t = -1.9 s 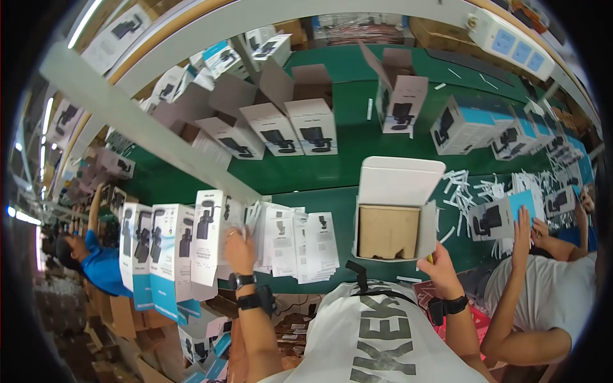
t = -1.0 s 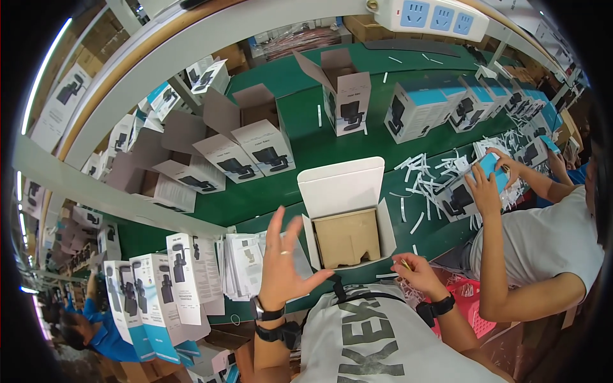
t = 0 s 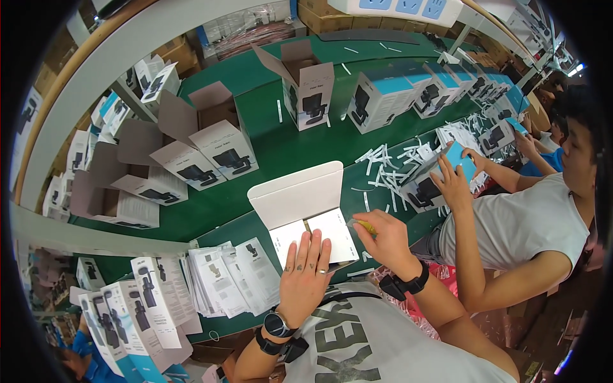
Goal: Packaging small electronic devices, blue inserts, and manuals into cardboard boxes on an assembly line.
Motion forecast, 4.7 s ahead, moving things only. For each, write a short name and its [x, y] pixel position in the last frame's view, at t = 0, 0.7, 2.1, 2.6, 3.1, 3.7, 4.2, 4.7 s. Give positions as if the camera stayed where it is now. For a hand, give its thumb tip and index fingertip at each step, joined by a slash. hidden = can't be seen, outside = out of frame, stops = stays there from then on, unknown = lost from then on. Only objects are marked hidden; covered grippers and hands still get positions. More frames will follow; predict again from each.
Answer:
white product box with blue lid: [310, 233] [297, 237] [293, 241] [288, 266] [293, 265] [292, 266] [290, 266] [279, 258]
small yellow-handled pick tool: [365, 226] hidden [355, 251] [309, 262] [257, 273] [260, 283] [424, 284] [325, 292]
left hand: [329, 275]/[328, 241] [315, 278]/[313, 247] [300, 284]/[304, 259] [288, 294]/[284, 276] [290, 298]/[286, 279] [286, 299]/[282, 282] [284, 295]/[263, 268] [271, 294]/[255, 275]
right hand: [357, 228]/[357, 219] [381, 272]/[383, 264] [343, 246]/[339, 231] [312, 283]/[298, 269] [253, 285]/[251, 279] [260, 293]/[252, 285] [390, 299]/[386, 285] [306, 290]/[301, 272]

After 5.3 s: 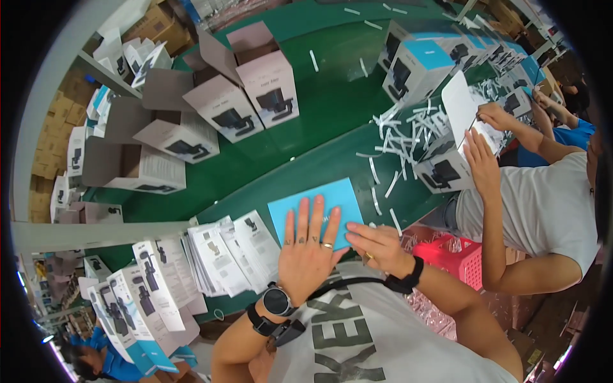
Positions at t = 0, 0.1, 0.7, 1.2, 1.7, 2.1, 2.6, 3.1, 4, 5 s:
white product box with blue lid: [316, 218] [316, 217] [336, 183] [349, 48] [367, 67] stops
white product box with blue lid: [179, 133] [179, 133] [179, 133] [179, 133] [190, 121] [203, 163] [355, 221] [323, 210] [292, 231] [302, 214]
folded white paper manual: hidden hidden hidden hidden hidden hidden [228, 253] [208, 260] [221, 278] hidden
small yellow-handled pick tool: [369, 256] [365, 254] [386, 235] [381, 225] [376, 218] [368, 206] hidden hidden [358, 277] [361, 212]
left hand: [345, 250]/[339, 209] [342, 250]/[335, 210] [321, 228]/[314, 177] [342, 73]/[332, 54] [174, 130]/[168, 124] [219, 216]/[226, 201] [253, 256]/[233, 251] [213, 267]/[203, 257] [242, 274]/[182, 263] [334, 257]/[318, 216]
right hand: [354, 246]/[348, 235] [353, 247]/[348, 237] [374, 224]/[371, 215] [396, 229]/[392, 226] [367, 218]/[363, 218] [349, 213]/[346, 199] [378, 205]/[375, 191] [363, 215]/[364, 202] [349, 296]/[332, 271] [349, 216]/[348, 202]

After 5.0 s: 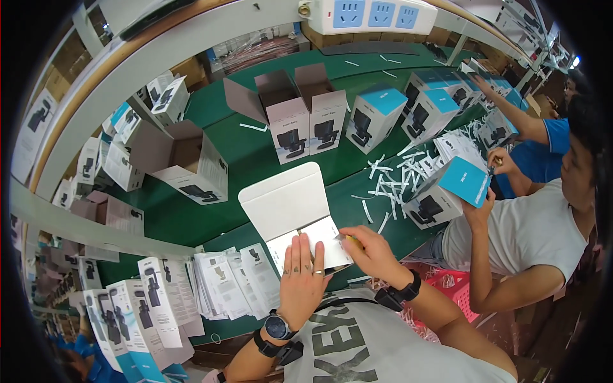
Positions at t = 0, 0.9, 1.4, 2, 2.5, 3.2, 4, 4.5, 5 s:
white product box with blue lid: [305, 239] [313, 237] [318, 233] [319, 230] [300, 237] [307, 250] [302, 251] [307, 253] [315, 247]
small yellow-handled pick tool: [353, 241] hidden hidden [362, 220] [356, 195] [281, 249] [284, 264] [364, 275] [359, 269]
left hand: [328, 277]/[318, 242] [334, 278]/[329, 244] [332, 280]/[333, 257] [330, 274]/[331, 248] [318, 274]/[315, 251] [307, 276]/[304, 261] [303, 285]/[300, 264] [297, 284]/[285, 251] [310, 285]/[295, 259]
right hand: [343, 244]/[344, 233] [397, 262]/[398, 256] [301, 238]/[300, 234] [343, 229]/[344, 216] [349, 193]/[337, 188] [277, 260]/[274, 254] [279, 273]/[275, 265] [347, 288]/[339, 263] [345, 271]/[343, 253]

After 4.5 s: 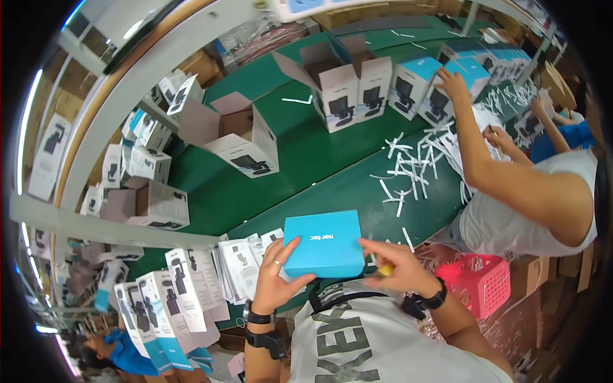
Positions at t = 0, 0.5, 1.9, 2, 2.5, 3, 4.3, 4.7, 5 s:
white product box with blue lid: [323, 245] [336, 237] [343, 233] [341, 235] [349, 223] [351, 228] [329, 118] stops
white product box with blue lid: [243, 140] [243, 140] [243, 140] [243, 140] [243, 140] [243, 140] [175, 191] [233, 197] [296, 236]
small yellow-handled pick tool: [385, 270] [381, 262] [388, 250] [387, 251] [389, 240] [390, 229] hidden hidden hidden
left hand: [314, 277]/[300, 242] [330, 277]/[313, 250] [338, 271]/[331, 229] [340, 270]/[332, 227] [366, 252]/[347, 209] [356, 261]/[347, 220] [185, 192]/[186, 194] [244, 225]/[239, 219] [329, 280]/[323, 279]
right hand: [366, 285]/[357, 256] [367, 263]/[364, 244] [371, 254]/[371, 240] [371, 253]/[371, 240] [397, 191]/[390, 176] [380, 218]/[372, 216] [385, 242]/[382, 244] [362, 248]/[363, 237] [354, 234]/[360, 214]

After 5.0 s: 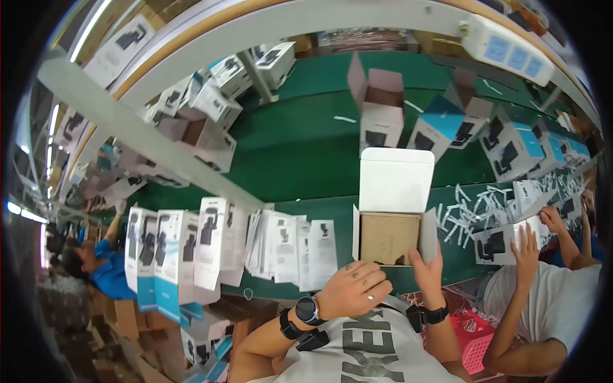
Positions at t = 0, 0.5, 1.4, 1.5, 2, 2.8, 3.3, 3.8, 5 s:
white product box with blue lid: [394, 228] [374, 228] [382, 225] [385, 225] [389, 224] [394, 222] [395, 222] [388, 215] [400, 243]
folded white paper manual: [304, 249] [308, 234] hidden hidden hidden hidden hidden hidden hidden
small yellow-handled pick tool: hidden [416, 264] [423, 271] [431, 254] [426, 237] [443, 277] [407, 250] [362, 218] [390, 247]
left hand: [381, 288]/[378, 284] [310, 248]/[300, 246] [346, 252]/[328, 221] [353, 251]/[333, 218] unknown
right hand: [411, 251]/[421, 234] [401, 264]/[409, 246] [412, 273]/[414, 264] [419, 253]/[422, 242] [418, 237]/[423, 230] [436, 277]/[439, 274] [374, 220]/[376, 215] [357, 230]/[359, 221] [382, 255]/[384, 251]

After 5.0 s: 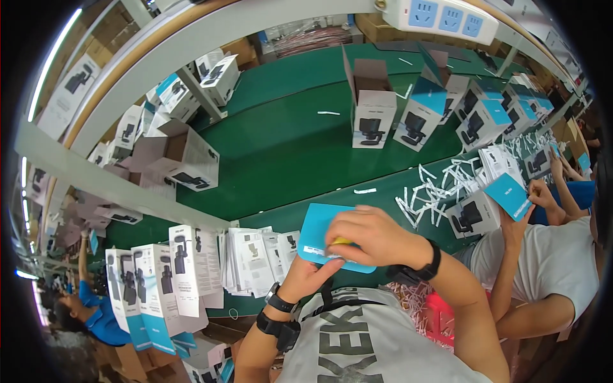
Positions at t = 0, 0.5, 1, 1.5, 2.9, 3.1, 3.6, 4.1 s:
white product box with blue lid: [337, 237] [340, 237] [350, 238] [352, 229] [364, 234] [363, 235] [361, 232] [334, 176]
small yellow-handled pick tool: [341, 241] [337, 240] [445, 234] [402, 257] hidden hidden hidden hidden
left hand: [339, 262]/[340, 243] [341, 264]/[339, 246] [331, 267]/[318, 225] [334, 263]/[333, 241] [374, 260]/[361, 214] [364, 268]/[360, 221] [374, 263]/[364, 216] [359, 198]/[341, 156]
right hand: [334, 250]/[336, 245] [325, 254]/[324, 246] [429, 239]/[432, 215] [386, 255]/[384, 238] [391, 254]/[390, 238] [393, 252]/[392, 236] [384, 256]/[394, 233] [413, 236]/[404, 231]

